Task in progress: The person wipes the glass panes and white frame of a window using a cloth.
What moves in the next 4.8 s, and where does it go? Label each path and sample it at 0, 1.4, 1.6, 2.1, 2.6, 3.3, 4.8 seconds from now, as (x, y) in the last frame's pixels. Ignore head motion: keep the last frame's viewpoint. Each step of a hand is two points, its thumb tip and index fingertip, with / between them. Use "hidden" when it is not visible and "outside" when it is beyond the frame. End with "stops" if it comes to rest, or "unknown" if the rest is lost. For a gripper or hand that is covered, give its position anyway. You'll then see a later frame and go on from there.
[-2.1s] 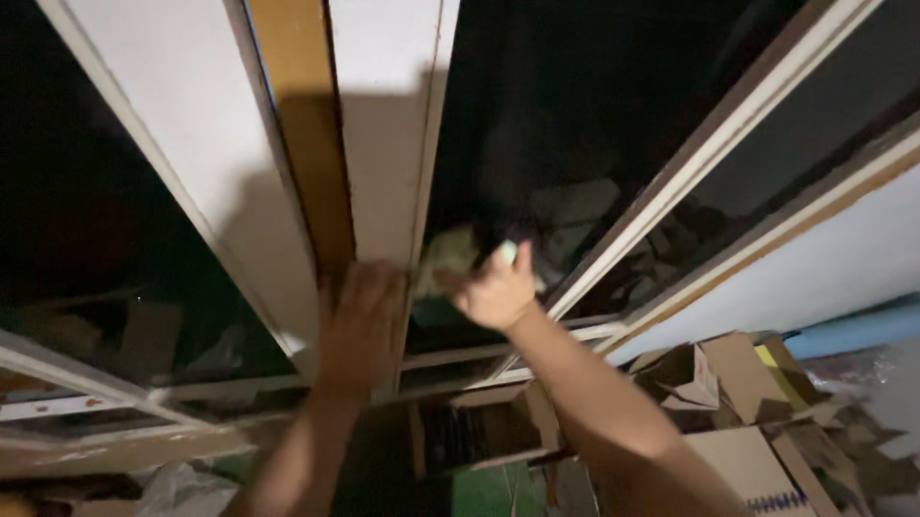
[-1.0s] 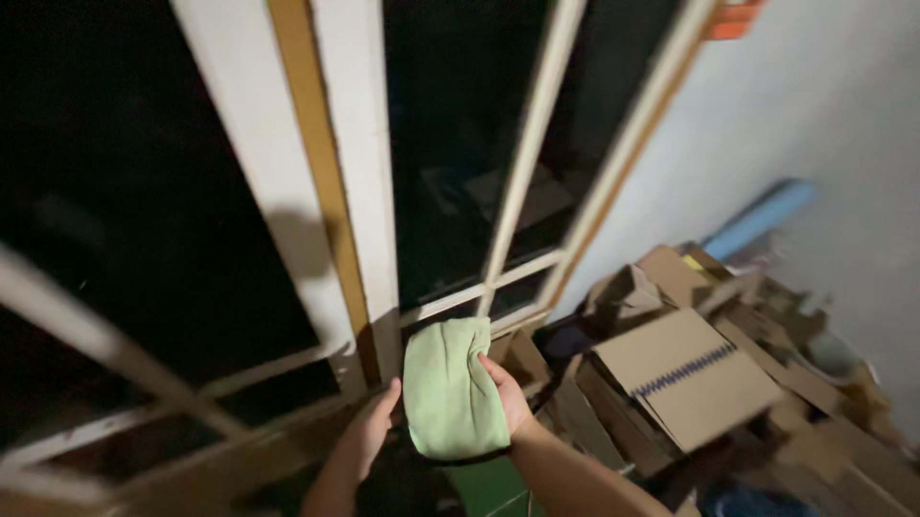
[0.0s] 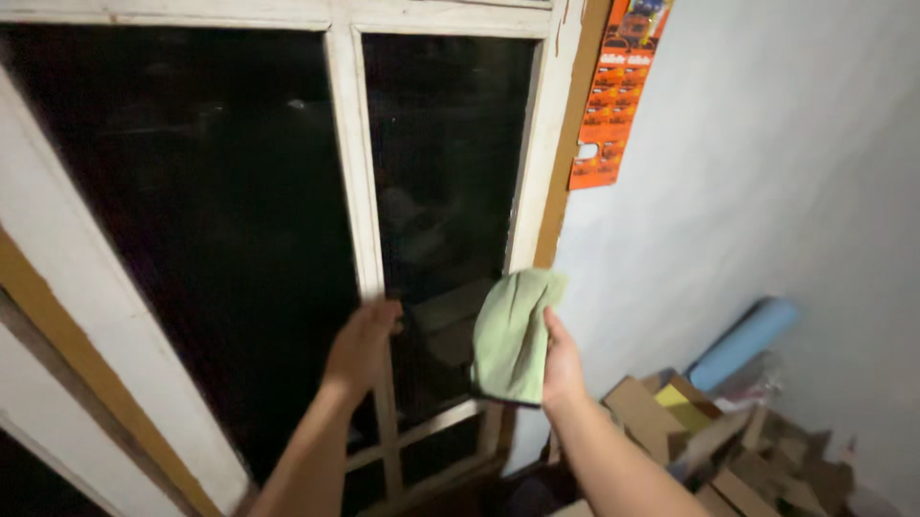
light green cloth with black backing: (515, 337) (432, 143) (427, 193) (440, 288) (442, 169) (384, 154) (379, 222)
left hand: (387, 310)/(396, 306) (301, 210)/(291, 162) (304, 201)/(295, 157) (314, 211)/(308, 157) (306, 244)/(304, 167) (327, 265)/(314, 167) (307, 238)/(305, 158)
right hand: (547, 309)/(512, 304) (395, 138)/(427, 94) (395, 193)/(422, 156) (408, 295)/(434, 261) (394, 166)/(427, 118) (341, 154)/(348, 102) (349, 229)/(345, 195)

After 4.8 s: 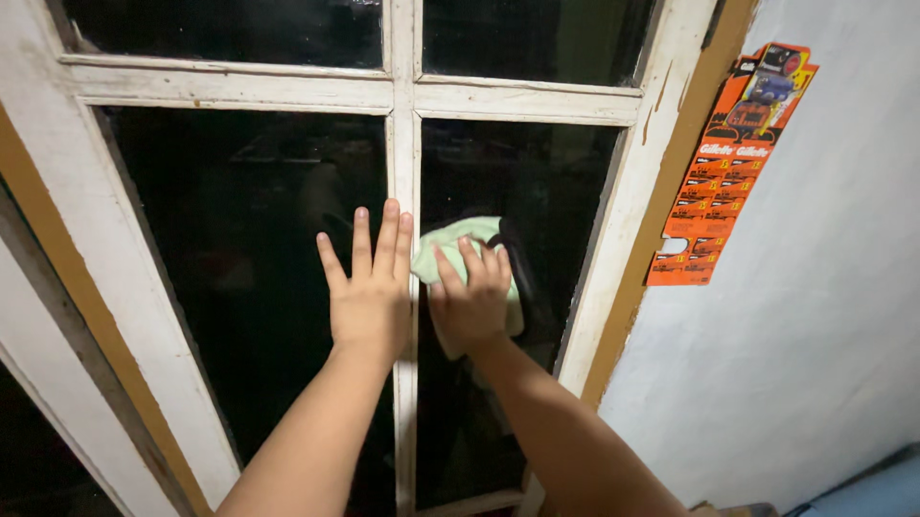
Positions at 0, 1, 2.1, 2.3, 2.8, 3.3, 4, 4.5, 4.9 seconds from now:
light green cloth with black backing: (469, 276) (467, 218) (578, 279) (580, 286) (524, 448) (515, 404) (487, 454) (509, 365) (491, 444)
left hand: (396, 286)/(404, 209) (393, 300)/(399, 221) (419, 412)/(435, 367) (442, 433)/(442, 379) (431, 440)/(430, 398) (418, 434)/(435, 379) (404, 424)/(433, 370) (400, 430)/(428, 379) (395, 429)/(421, 380)
right hand: (437, 280)/(438, 246) (433, 206)/(432, 169) (536, 284)/(568, 242) (538, 290)/(571, 248) (505, 436)/(542, 422) (522, 389)/(534, 404) (493, 444)/(509, 450) (498, 360)/(531, 362) (486, 432)/(509, 437)

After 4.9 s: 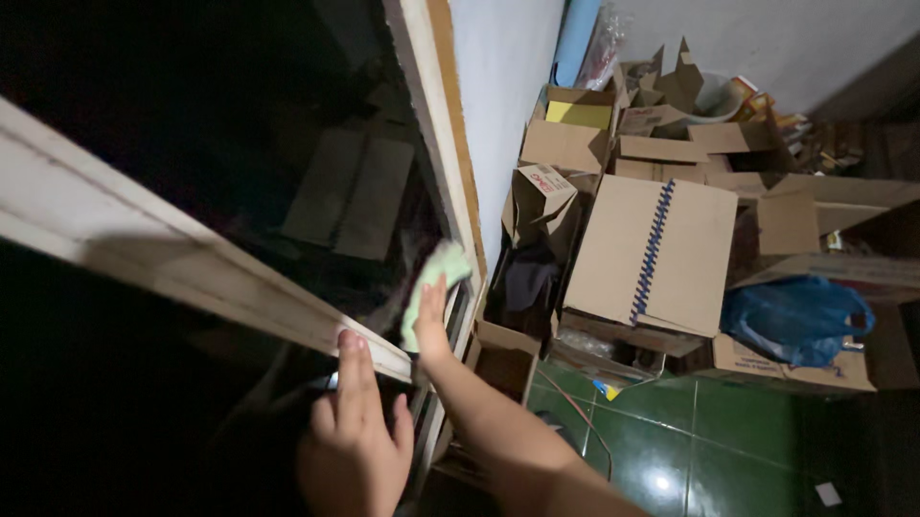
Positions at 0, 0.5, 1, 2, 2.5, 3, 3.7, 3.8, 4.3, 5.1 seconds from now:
light green cloth with black backing: (436, 290) (379, 184) (404, 184) (365, 219) (420, 284) (437, 291) (485, 349) (501, 357) outside outside
left hand: (398, 407)/(359, 344) (393, 418)/(360, 357) (403, 419)/(367, 357) (407, 405)/(370, 356) (408, 406)/(376, 372) (430, 408)/(396, 372) (485, 415)/(446, 399) (487, 419)/(448, 407) outside outside
right hand: (424, 288)/(438, 268) (353, 211)/(380, 159) (384, 197)/(405, 128) (350, 197)/(388, 158) (406, 278)/(430, 244) (432, 269)/(441, 274) (489, 324)/(449, 320) (511, 325)/(461, 342) outside outside

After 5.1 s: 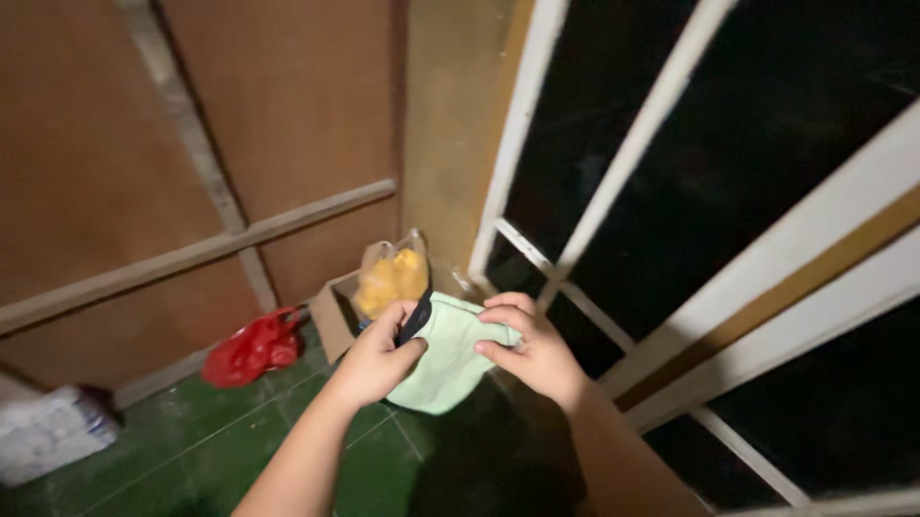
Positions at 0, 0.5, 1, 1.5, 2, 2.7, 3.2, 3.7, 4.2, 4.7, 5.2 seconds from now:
light green cloth with black backing: (448, 352) (397, 354) (409, 359) (449, 360) (429, 347) (464, 382) (466, 357) (458, 355) (543, 368) (738, 357) outside
left hand: (426, 344)/(430, 316) (373, 371)/(379, 322) (387, 339)/(382, 320) (405, 357)/(372, 342) (371, 343)/(359, 336) (507, 330)/(471, 309) (474, 293)/(445, 287) (472, 298)/(452, 285) (486, 286)/(474, 267) (585, 320)/(582, 318) (733, 249)/(722, 246)
right hand: (478, 350)/(482, 322) (428, 335)/(430, 319) (468, 342)/(462, 330) (504, 326)/(498, 314) (474, 295)/(481, 266) (487, 309)/(474, 278) (501, 344)/(502, 340) (510, 377)/(493, 309) (565, 345)/(547, 328) (802, 345)/(764, 323) outside

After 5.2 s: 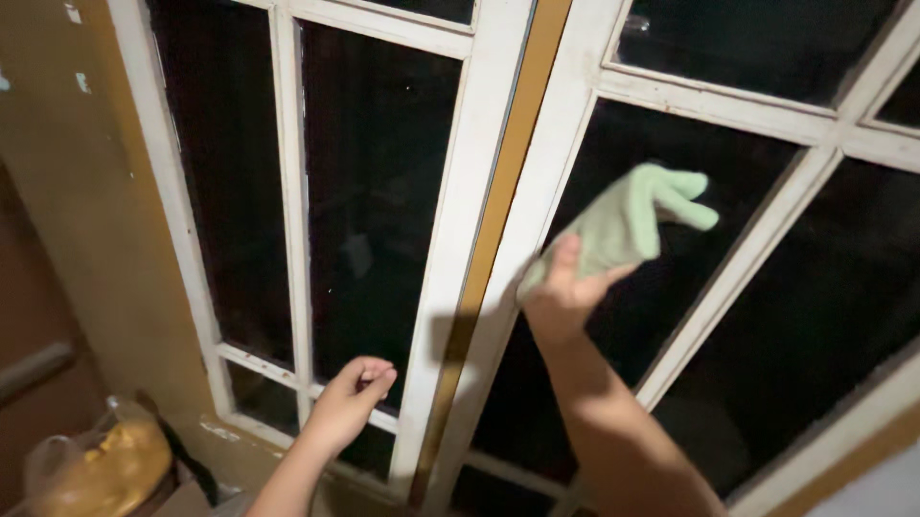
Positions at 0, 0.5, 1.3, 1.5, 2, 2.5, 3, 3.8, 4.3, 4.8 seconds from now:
light green cloth with black backing: (615, 227) (510, 125) (525, 132) (488, 236) (560, 53) (525, 164) (516, 165) (538, 132) (538, 119) (526, 120)
left hand: (392, 373)/(392, 369) (453, 297)/(434, 250) (444, 303)/(445, 257) (448, 301)/(441, 269) (444, 310)/(436, 255) (450, 298)/(454, 247) (446, 285)/(453, 248) (456, 262)/(452, 233) (454, 87)/(462, 24) (451, 94)/(459, 27)
right hand: (568, 246)/(631, 224) (475, 180)/(469, 106) (488, 193)/(483, 120) (470, 263)/(442, 225) (512, 111)/(506, 29) (515, 214)/(479, 165) (476, 211)/(473, 150) (506, 192)/(496, 123) (506, 171)/(489, 107) (488, 176)/(485, 104)

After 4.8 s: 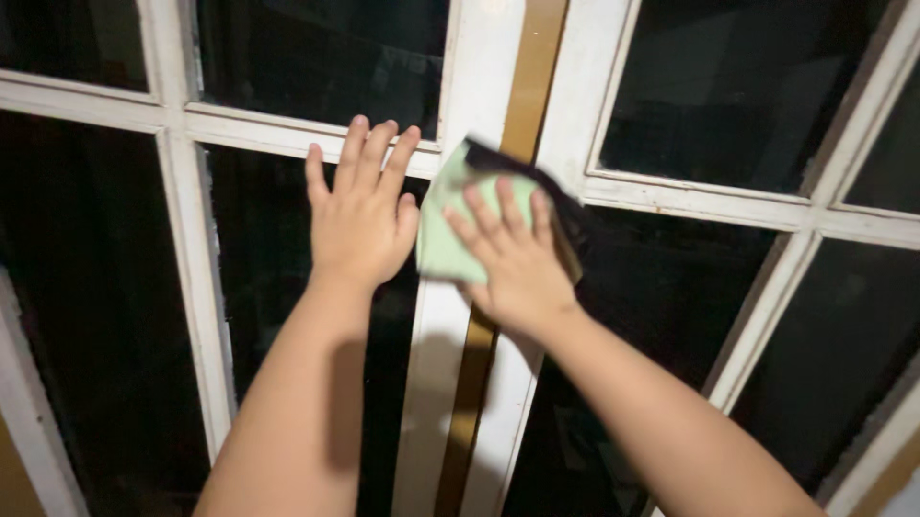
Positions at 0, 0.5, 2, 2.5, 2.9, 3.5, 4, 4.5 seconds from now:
light green cloth with black backing: (496, 218) (519, 109) (668, 166) (589, 130) (559, 244) (560, 194) (542, 252) (543, 77)
left hand: (408, 201)/(411, 132) (407, 200)/(407, 134) (404, 207)/(395, 138) (403, 209)/(395, 139) (402, 207)/(392, 136) (400, 198)/(389, 143) (395, 196)/(382, 136) (408, 210)/(405, 142)
right hand: (461, 282)/(448, 207) (472, 175)/(462, 84) (651, 181)/(658, 142) (522, 168)/(570, 83) (498, 270)/(543, 198) (498, 216)/(550, 139) (485, 272)/(525, 198) (473, 72)/outside

